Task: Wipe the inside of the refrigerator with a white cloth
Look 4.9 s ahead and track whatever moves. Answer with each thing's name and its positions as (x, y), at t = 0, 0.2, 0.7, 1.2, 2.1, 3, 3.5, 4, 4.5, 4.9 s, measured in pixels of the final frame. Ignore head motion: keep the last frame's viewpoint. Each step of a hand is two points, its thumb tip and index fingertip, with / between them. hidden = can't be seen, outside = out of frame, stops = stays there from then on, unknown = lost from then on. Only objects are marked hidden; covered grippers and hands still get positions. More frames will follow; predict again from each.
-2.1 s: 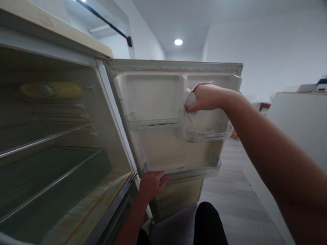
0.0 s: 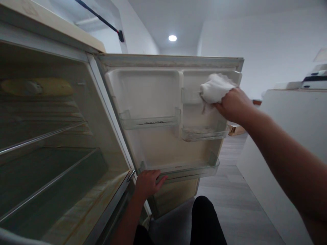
white cloth: (216, 89) (230, 93) (182, 100) (185, 98) (222, 105) (191, 121) (201, 120) (197, 121) (196, 120) (193, 121)
right hand: (210, 102)/(205, 91) (221, 107)/(212, 94) (189, 105)/(183, 88) (185, 97)/(183, 87) (223, 100)/(219, 87) (192, 126)/(184, 120) (202, 120)/(198, 116) (199, 122)/(193, 116) (194, 124)/(195, 121) (190, 127)/(189, 129)

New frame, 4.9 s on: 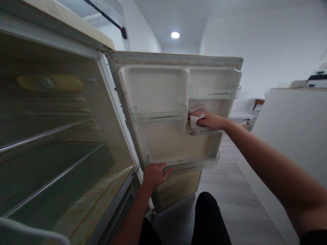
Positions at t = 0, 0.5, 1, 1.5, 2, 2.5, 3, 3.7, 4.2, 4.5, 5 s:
white cloth: (197, 117) (201, 117) (203, 123) (204, 129) (190, 127) (209, 124) (194, 137) (191, 121) (203, 121) (193, 123) (212, 126)
right hand: (194, 123)/(193, 125) (203, 123)/(202, 125) unknown

